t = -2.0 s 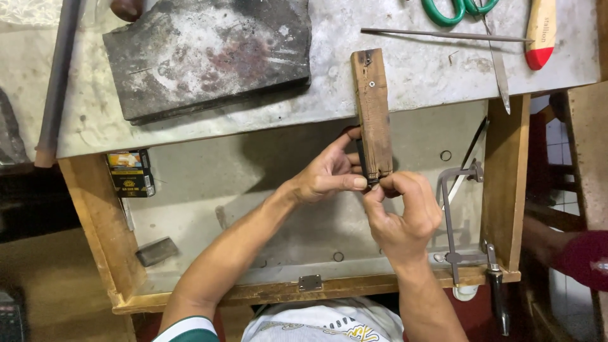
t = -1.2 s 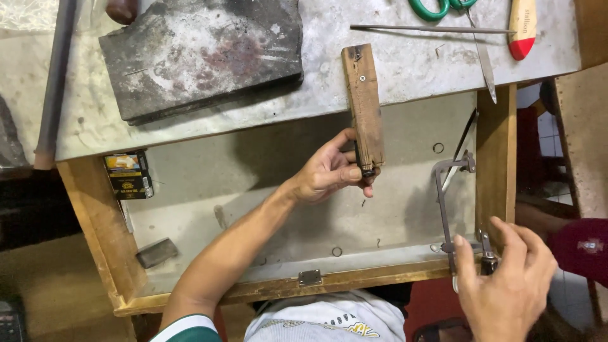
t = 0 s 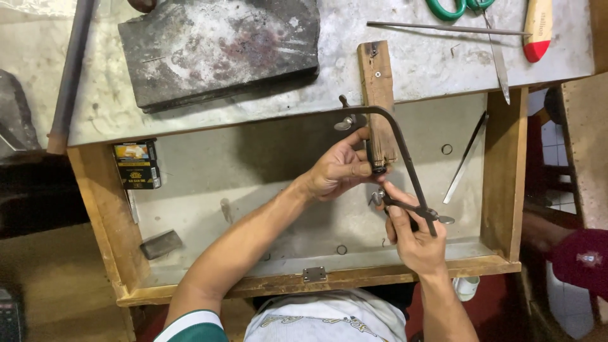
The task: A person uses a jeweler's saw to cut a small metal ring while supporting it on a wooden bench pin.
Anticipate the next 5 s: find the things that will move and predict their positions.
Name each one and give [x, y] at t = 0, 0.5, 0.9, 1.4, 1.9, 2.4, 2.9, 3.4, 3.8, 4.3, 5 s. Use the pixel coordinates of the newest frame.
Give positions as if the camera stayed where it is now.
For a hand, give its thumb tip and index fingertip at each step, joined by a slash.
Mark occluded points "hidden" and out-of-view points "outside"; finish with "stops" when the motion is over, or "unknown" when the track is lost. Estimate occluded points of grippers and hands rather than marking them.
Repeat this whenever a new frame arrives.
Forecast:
jeweler's saw with black handle: [401, 181] [401, 179] [403, 182] [389, 185] [383, 185] [388, 185] [389, 185] [397, 189] [372, 187] [389, 189] [390, 190]
right hand: [395, 205]/[387, 184] [396, 205]/[390, 185] [393, 209]/[392, 189] [379, 220]/[386, 200] [378, 218]/[387, 200] [379, 220]/[386, 201] [379, 222]/[387, 202] [381, 223]/[385, 202] [379, 222]/[383, 206] [380, 226]/[387, 205] [380, 228]/[385, 200]

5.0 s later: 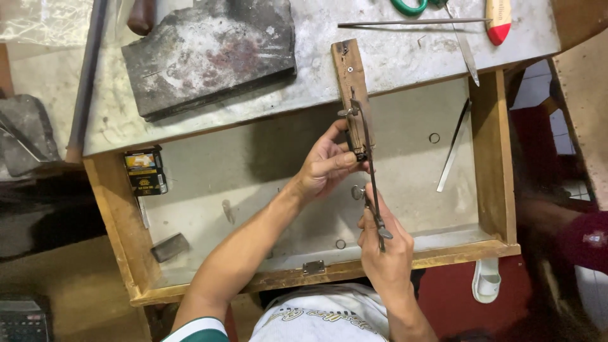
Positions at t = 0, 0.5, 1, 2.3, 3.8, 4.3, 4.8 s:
jeweler's saw with black handle: [371, 176] [369, 180] [369, 183] [372, 188] [371, 175] [374, 190] [370, 173]
right hand: [367, 215]/[370, 188] [364, 216]/[368, 193] [364, 219]/[369, 195] [366, 227]/[372, 201] [364, 213]/[370, 187] [367, 224]/[372, 199] [362, 207]/[367, 181]

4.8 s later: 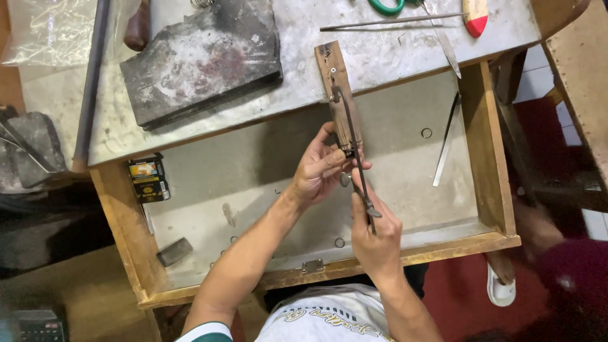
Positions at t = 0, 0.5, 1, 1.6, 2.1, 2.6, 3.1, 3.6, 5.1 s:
jeweler's saw with black handle: [359, 168] [360, 178] [361, 178] [361, 181] [363, 180] [366, 186] [367, 184] [385, 187] [375, 198]
small metal ring: [349, 153] [348, 153] [349, 153] [348, 153] [349, 154] [349, 154] [356, 169] hidden [349, 217]
left hand: [343, 155]/[342, 132] [343, 156]/[342, 128] [343, 157]/[341, 130] [343, 155]/[342, 128] [344, 155]/[344, 128] [341, 159]/[345, 132] [343, 158]/[346, 128] [340, 171]/[334, 132] [345, 220]/[339, 217]
right hand: [354, 203]/[357, 177] [357, 215]/[360, 190] [357, 212]/[360, 187] [358, 217]/[362, 193] [357, 210]/[360, 184] [364, 222]/[366, 196] [366, 222]/[368, 195] [379, 224]/[380, 194] [368, 237]/[364, 211]

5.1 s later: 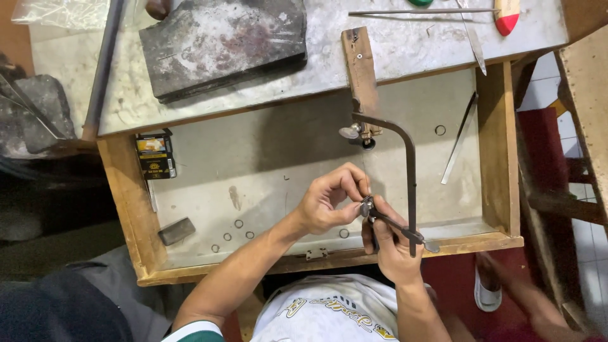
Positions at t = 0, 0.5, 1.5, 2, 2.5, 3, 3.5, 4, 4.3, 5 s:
jeweler's saw with black handle: [394, 185] [396, 189] [444, 188] [439, 194] stops
small metal ring: [366, 202] [364, 202] [347, 168] [356, 177] [376, 182] [392, 185] [394, 194] [556, 248] hidden hidden
left hand: [361, 206]/[356, 202] [360, 205]/[355, 201] [336, 174]/[339, 171] [349, 182]/[348, 177] [336, 160]/[332, 167] [343, 153]/[337, 140] [375, 190]/[379, 170] [361, 182]/[366, 174] [349, 173]/[354, 167] [345, 167]/[347, 159]
right hand: [380, 225]/[378, 199] [380, 227]/[375, 201] [461, 210]/[472, 195] [405, 198]/[414, 177] [375, 230]/[376, 229] [393, 194]/[393, 193] [400, 199]/[396, 197] [562, 251]/[553, 246] [594, 270]/[587, 263] [356, 153]/[384, 136]

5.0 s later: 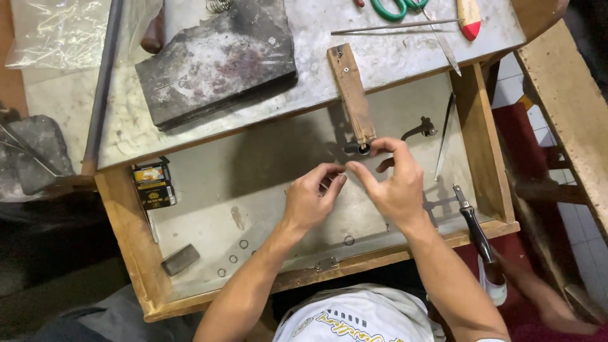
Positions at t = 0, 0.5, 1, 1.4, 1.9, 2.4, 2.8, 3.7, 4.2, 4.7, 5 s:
short black tube: [357, 148] [363, 150] [365, 160] [363, 177] [333, 177] [321, 214] [335, 235] [314, 249] stops
small metal ring: [349, 240] [349, 240] [349, 240] [349, 240] [349, 240] [373, 210] [401, 174] [387, 186] [391, 183] [380, 164] [370, 164]
left hand: [343, 176]/[343, 169] [343, 177]/[344, 171] [344, 176]/[347, 168] [356, 183]/[356, 161] [337, 184]/[336, 168] [319, 221]/[317, 209] [342, 228]/[344, 213] [383, 185]/[386, 181] [385, 185]/[387, 179] [378, 173]/[378, 166] [370, 170]/[367, 162]
right hand: [352, 162]/[376, 143] [359, 150]/[371, 146] [366, 165]/[376, 152] [379, 187]/[384, 169] [358, 224]/[358, 210] [354, 240]/[350, 240] [406, 179]/[413, 166] [400, 185]/[393, 178] [399, 174]/[393, 171] [385, 173]/[384, 163] [376, 169]/[375, 160]

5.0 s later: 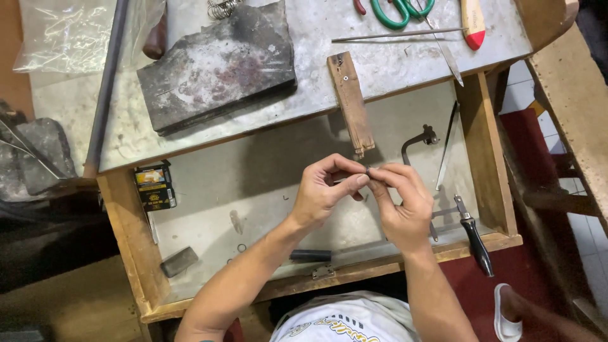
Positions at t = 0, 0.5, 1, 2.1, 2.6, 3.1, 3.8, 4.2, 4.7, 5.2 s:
jeweler's saw with black handle: [438, 199] [438, 199] [438, 199] [427, 193] [406, 177] [402, 185] [393, 180] [378, 170] [367, 171] [367, 169]
small metal ring: [368, 172] [366, 167] [361, 158] [371, 173] [381, 185] [378, 199] [367, 172] [362, 158] stops
left hand: [367, 178]/[365, 170] [360, 168]/[362, 161] [356, 159]/[358, 156] [365, 182]/[371, 176] [376, 190]/[378, 186] [373, 204]/[375, 199] [363, 175]/[364, 170] [356, 159]/[356, 157] stops
right hand: [373, 177]/[372, 168] [371, 165]/[371, 158] [366, 158]/[371, 153] [403, 231]/[385, 212] [391, 213]/[368, 216] [394, 226]/[378, 208] [373, 199]/[363, 202] [365, 191]/[361, 177] [364, 197]/[364, 177] [367, 195]/[373, 171]

